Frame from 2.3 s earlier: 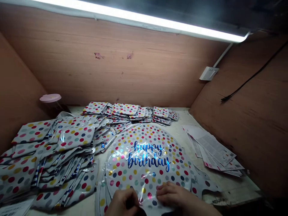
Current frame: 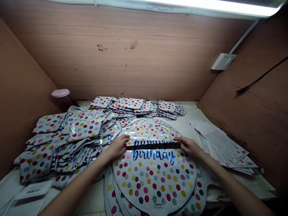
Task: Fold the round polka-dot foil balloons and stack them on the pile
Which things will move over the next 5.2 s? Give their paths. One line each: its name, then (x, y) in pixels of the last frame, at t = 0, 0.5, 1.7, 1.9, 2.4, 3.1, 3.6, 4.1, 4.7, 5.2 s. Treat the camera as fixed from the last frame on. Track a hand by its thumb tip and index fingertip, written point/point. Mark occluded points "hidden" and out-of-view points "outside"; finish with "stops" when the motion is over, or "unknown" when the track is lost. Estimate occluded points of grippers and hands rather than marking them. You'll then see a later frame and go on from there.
polka-dot foil birthday balloon: (151, 133) (150, 125) (170, 177) (153, 183) (143, 182) (138, 148) (137, 152) (139, 159) (140, 169) (135, 163)
left hand: (126, 146)/(132, 140) (124, 123)/(123, 124) (149, 156)/(158, 154) (143, 172)/(150, 171) (139, 179)/(147, 176) (131, 155)/(128, 148) (133, 158)/(135, 155) (136, 184)/(143, 152) (133, 163)/(133, 168) (137, 163)/(133, 163)
right hand: (180, 144)/(174, 143) (176, 124)/(175, 125) (170, 142)/(166, 143) (162, 158)/(165, 153) (161, 183)/(150, 178) (146, 147)/(143, 140) (146, 171)/(138, 161) (152, 175)/(143, 168) (154, 158)/(153, 159) (139, 168)/(136, 153)

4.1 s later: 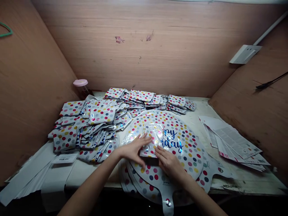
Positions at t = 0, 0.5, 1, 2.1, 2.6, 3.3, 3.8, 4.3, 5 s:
polka-dot foil birthday balloon: (152, 141) (152, 150) (147, 146) (174, 99) stops
polka-dot foil birthday balloon: (166, 147) (166, 147) (166, 147) (163, 143) (165, 134) (161, 138) (156, 135) (162, 128) (161, 126)
left hand: (146, 163)/(153, 139) (144, 147)/(142, 152) (146, 148)/(142, 148) (152, 177)/(155, 177) (155, 149)/(152, 145) (149, 167)/(154, 169) (136, 143)/(136, 130) (136, 126)/(136, 126) (139, 136)/(141, 127)
right hand: (160, 158)/(152, 152) (163, 145)/(162, 146) (149, 152)/(146, 139) (172, 110)/(171, 103) (182, 159)/(176, 154) (180, 152)/(185, 155) (171, 126)/(170, 125) (190, 131)/(189, 135) (190, 140)/(181, 133)

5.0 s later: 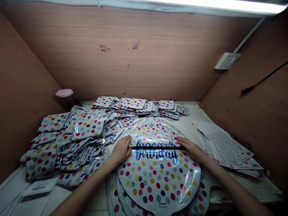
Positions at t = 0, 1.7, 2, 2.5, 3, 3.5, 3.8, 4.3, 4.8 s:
polka-dot foil birthday balloon: (154, 135) (166, 164) (153, 178) (150, 179) (138, 146) (137, 150) (135, 155) (142, 170) (135, 166)
left hand: (131, 148)/(133, 138) (154, 167)/(165, 166) (144, 176)/(154, 171) (144, 175)/(150, 172) (132, 157)/(125, 146) (146, 162)/(143, 146) (135, 188)/(140, 149) (134, 177)/(134, 167) (131, 173)/(136, 158)
right hand: (185, 148)/(175, 141) (171, 144)/(168, 141) (164, 157)/(169, 158) (160, 175)/(151, 167) (149, 148)/(148, 150) (150, 153)/(148, 153) (150, 170)/(143, 164) (153, 167)/(151, 167) (134, 176)/(130, 158)

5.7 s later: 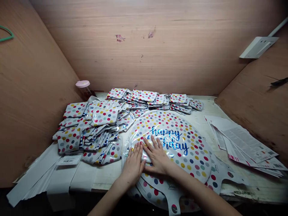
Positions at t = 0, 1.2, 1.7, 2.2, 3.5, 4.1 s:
polka-dot foil birthday balloon: (146, 151) (177, 102) (179, 99) stops
polka-dot foil birthday balloon: (169, 148) (169, 148) (169, 141) (163, 130) (163, 123) (160, 117)
right hand: (144, 169)/(141, 145) (168, 103)/(170, 97) (194, 170)/(186, 167) (183, 129)/(184, 132) (196, 129)/(192, 130) (184, 116)/(186, 115)

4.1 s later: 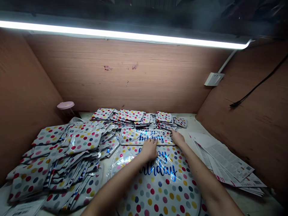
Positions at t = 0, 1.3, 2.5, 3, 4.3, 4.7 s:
polka-dot foil birthday balloon: (148, 137) (141, 171) (141, 191) (143, 175) (162, 119) (162, 116)
left hand: (153, 149)/(154, 138) (127, 192)/(128, 180) (127, 210)/(137, 199) (135, 165)/(132, 166) unknown

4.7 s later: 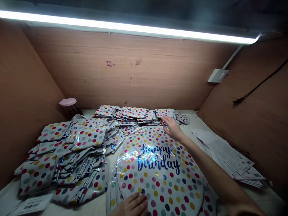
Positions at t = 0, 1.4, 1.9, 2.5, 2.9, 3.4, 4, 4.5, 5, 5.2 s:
polka-dot foil birthday balloon: (158, 168) (158, 168) (156, 162) (149, 170) (153, 175) (154, 168) (154, 155) (152, 148) (151, 137) (149, 138)
right hand: (165, 129)/(161, 120) (158, 215)/(148, 203) (153, 215)/(163, 202) outside/(158, 209) (190, 215)/(182, 205) (198, 182)/(191, 179) (181, 164)/(178, 157) (187, 158)/(182, 158) (172, 133)/(173, 133) (171, 133)/(172, 132)

